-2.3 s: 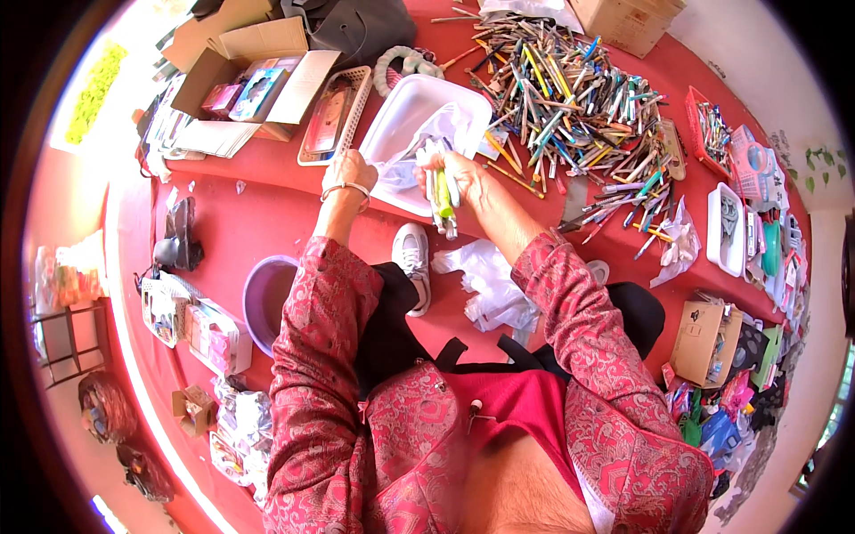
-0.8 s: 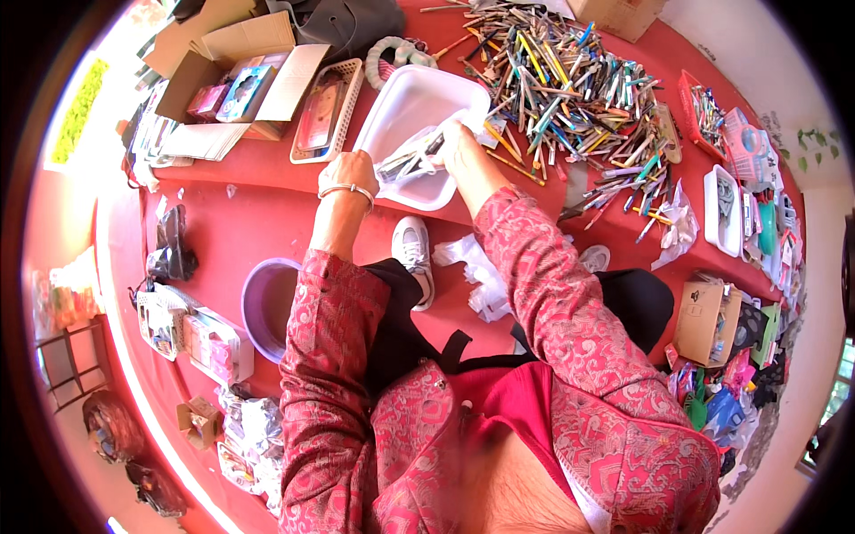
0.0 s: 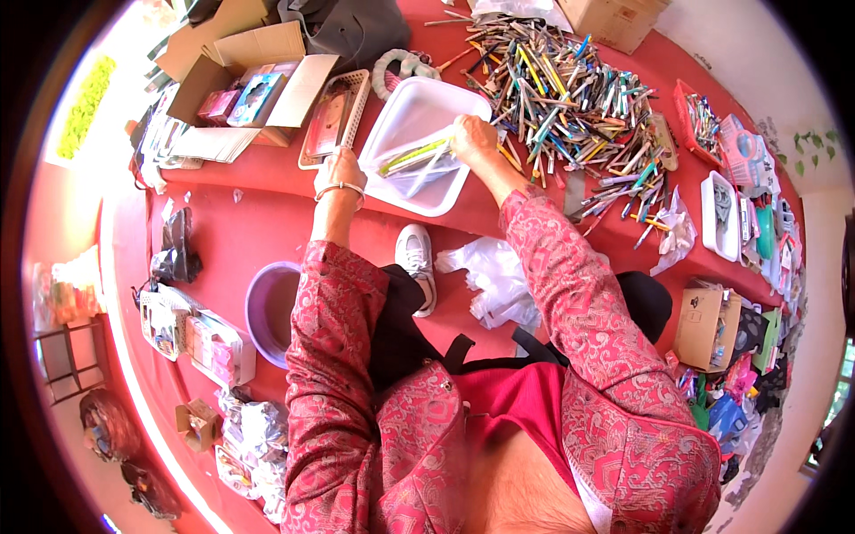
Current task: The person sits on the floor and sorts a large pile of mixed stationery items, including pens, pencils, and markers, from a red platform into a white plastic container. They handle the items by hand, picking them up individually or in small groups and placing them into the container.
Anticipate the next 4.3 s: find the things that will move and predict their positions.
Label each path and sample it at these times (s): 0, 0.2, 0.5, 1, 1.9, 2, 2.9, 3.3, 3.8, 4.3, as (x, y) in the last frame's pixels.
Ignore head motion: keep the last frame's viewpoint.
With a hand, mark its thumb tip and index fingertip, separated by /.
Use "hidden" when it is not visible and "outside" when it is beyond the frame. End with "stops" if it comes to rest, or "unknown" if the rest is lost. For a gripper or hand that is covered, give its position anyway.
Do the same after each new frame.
translucent plastic bag: (419, 163) (425, 152) (414, 147) (416, 156) (404, 153) stops
bunch of pens with teal and lilac markers: (611, 198) (611, 198) (611, 198) (611, 198) (611, 198) (611, 198) (607, 201) (594, 202) (592, 175) (615, 179)
left hand: (351, 166)/(349, 160) (373, 123)/(376, 123) (331, 123)/(329, 113) (363, 155)/(360, 137) (529, 188)/(543, 174) (536, 244)/(552, 222) (531, 259)/(540, 249) (537, 257)/(545, 246) (526, 261)/(531, 253) (512, 267)/(524, 255)
right hand: (457, 135)/(459, 129) (471, 100)/(470, 100) (465, 87)/(464, 85) (440, 88)/(438, 87) (625, 190)/(624, 191) (616, 191)/(615, 190) (617, 205)/(615, 200) (594, 202)/(596, 193) (598, 185)/(602, 182) (623, 188)/(622, 180)

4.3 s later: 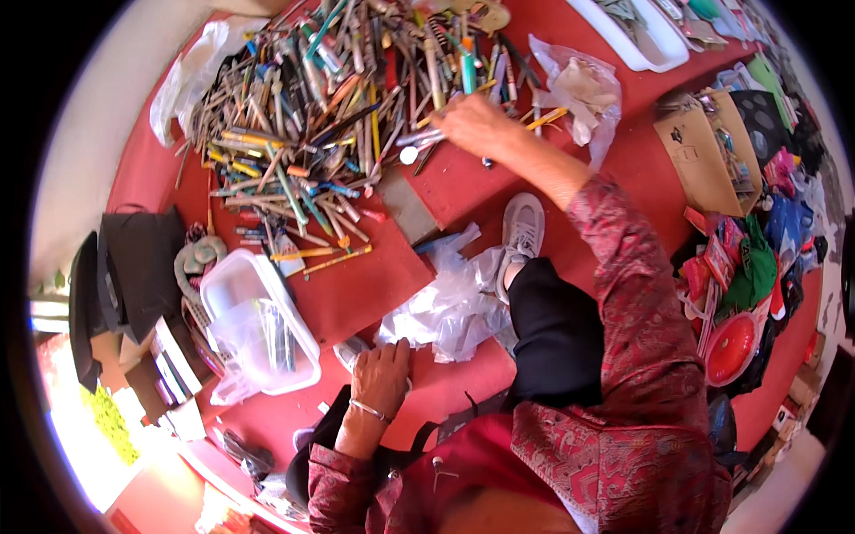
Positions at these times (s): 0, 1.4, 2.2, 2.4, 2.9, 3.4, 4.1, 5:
bunch of pens with teal and lilac markers: (430, 136) (462, 70) (424, 133) (432, 124) (488, 105) (475, 91) (452, 93) (411, 126)
left hand: (401, 368)/(402, 345) (410, 362)/(411, 348) (411, 363)/(414, 344) (413, 368)/(415, 349) (410, 363)/(411, 350) (410, 362)/(411, 352) (407, 360)/(408, 341) (403, 350)/(400, 327)
right hand: (458, 123)/(450, 114) (422, 114)/(421, 72) (414, 151)/(424, 139) (418, 146)/(430, 136) (507, 93)/(483, 87) (497, 81)/(475, 72) (429, 125)/(429, 116) (400, 150)/(402, 142)

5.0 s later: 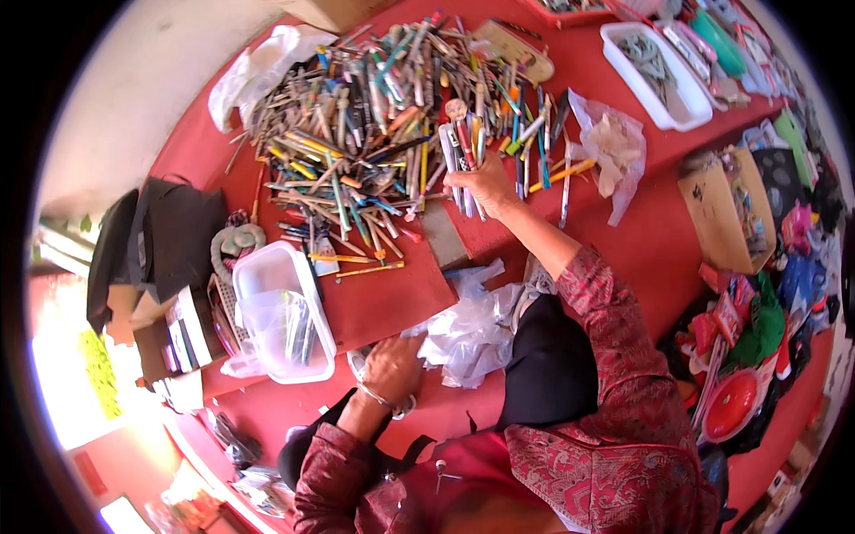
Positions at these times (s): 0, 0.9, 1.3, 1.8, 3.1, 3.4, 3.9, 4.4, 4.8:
translucent plastic bag: (277, 331) (277, 331) (277, 331) (277, 331) (286, 324) (292, 342) (287, 342) (284, 338) (286, 347)
bunch of pens with teal and lilac markers: (462, 158) (287, 370) (319, 356) (279, 372) (219, 349) (229, 344) (270, 269) (246, 284) (244, 322)
left hand: (418, 358)/(420, 336) (251, 340)/(259, 330) (280, 309)/(308, 300) (240, 343)/(273, 304) (256, 351)/(262, 351) (255, 359)/(260, 358) (250, 358)/(257, 354) (252, 364)/(249, 359) (246, 366)/(243, 361)
right hand: (448, 177)/(450, 171) (262, 361)/(277, 372) (308, 387)/(299, 359) (291, 388)/(283, 378) (226, 377)/(221, 357) (227, 357)/(225, 351) (263, 285)/(267, 280) (234, 293)/(239, 282) (254, 350)/(247, 335)

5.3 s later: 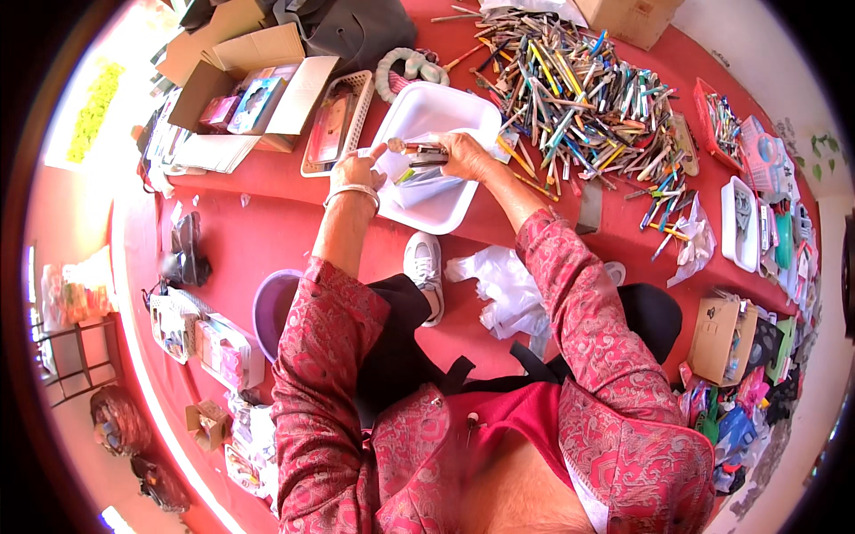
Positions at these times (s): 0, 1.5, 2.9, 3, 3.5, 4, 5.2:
translucent plastic bag: (417, 180) (426, 176) (405, 138) (414, 136) (430, 159) (440, 172) (447, 174)
bunch of pens with teal and lilac markers: (422, 152) (441, 162) (426, 150) (435, 149) (435, 169) (436, 174) hidden
bunch of yellow pencils and pens: (524, 171) (524, 171) (524, 171) (524, 171) (524, 171) (524, 171) (500, 155)
left hand: (380, 159)/(369, 141) (377, 157)/(371, 148) (291, 89)/(300, 65) (296, 87)/(301, 64) (354, 103)/(355, 88) (355, 156)/(352, 139) (513, 156)/(512, 130)
right hand: (450, 162)/(436, 147) (455, 156)/(458, 150) (468, 91)/(474, 88) (469, 81)/(477, 76) (460, 117)/(465, 106) (469, 125)/(471, 126) (511, 160)/(512, 161)

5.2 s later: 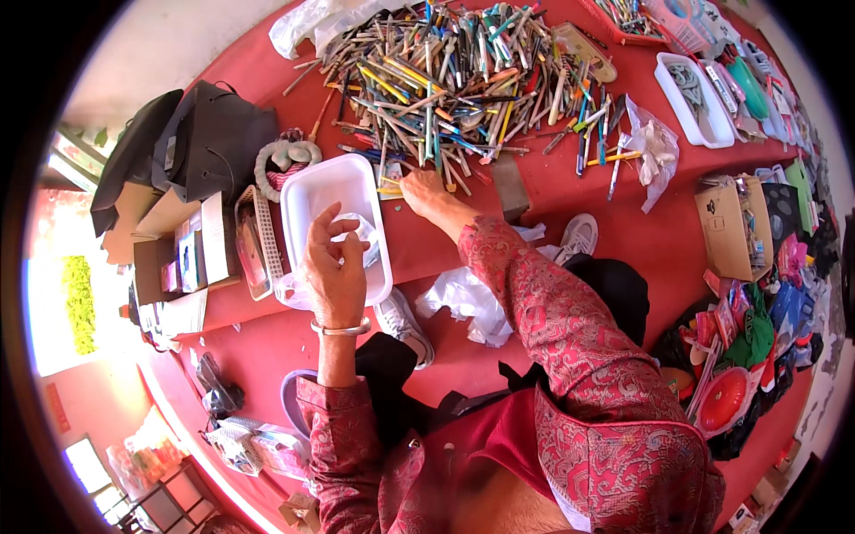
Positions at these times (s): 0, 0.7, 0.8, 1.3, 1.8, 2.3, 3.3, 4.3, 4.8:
bunch of yellow pencils and pens: (395, 191) (421, 226) (426, 245) (386, 202) (388, 215) (398, 231) (400, 222) (410, 227) (410, 224)
bunch of pens with yellow highlighter and blue pen: (597, 133) (597, 133) (597, 133) (597, 133) (597, 133) (578, 126) (566, 126) (579, 138) (615, 88)
left hand: (349, 237)/(338, 209) (377, 188)/(418, 183) (390, 189)/(437, 190) (401, 195)/(417, 209) (396, 206)/(407, 209) (407, 219)/(417, 224) (411, 219)/(418, 223) (425, 225)/(428, 230) (424, 225)/(431, 229)
right hand: (409, 188)/(412, 188) (402, 206)/(405, 222) (394, 224)/(394, 245) (421, 200)/(409, 214) (629, 143)/(629, 147) (556, 146)/(567, 144) (574, 121)/(572, 115) (575, 142)/(576, 138) (597, 87)/(598, 82)

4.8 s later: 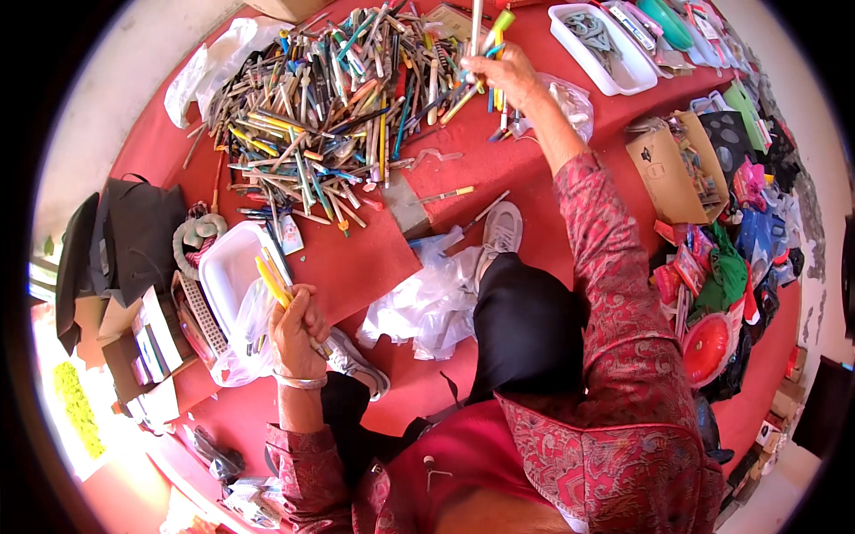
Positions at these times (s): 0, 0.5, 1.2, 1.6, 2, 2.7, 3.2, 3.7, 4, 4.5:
bunch of yellow pencils and pens: (286, 296) (287, 294) (290, 294) (287, 292) (290, 290) (290, 291) (280, 301) (260, 310) (272, 328) (269, 317)
bunch of pens with yellow highlighter and blue pen: (486, 64) (473, 103) (462, 133) (467, 146) (455, 133) (449, 179) (428, 156) (231, 398) (257, 418) (265, 416)
left hand: (302, 290)/(311, 291) (303, 289)/(311, 290) (306, 289)/(314, 291) (306, 291)/(313, 294) (309, 290)/(316, 291) (307, 289)/(314, 290) (293, 292)/(303, 289) (247, 295)/(262, 277) (269, 305)/(281, 287) (254, 291)/(267, 273)
right hand: (466, 69)/(467, 62) (461, 93)/(460, 96) (466, 137)/(467, 130) (474, 148)/(467, 139) (454, 139)/(458, 132) (445, 193)/(451, 187) (420, 162)/(422, 158) (260, 296)/(259, 291) (282, 339)/(283, 326) (271, 316)/(275, 302)

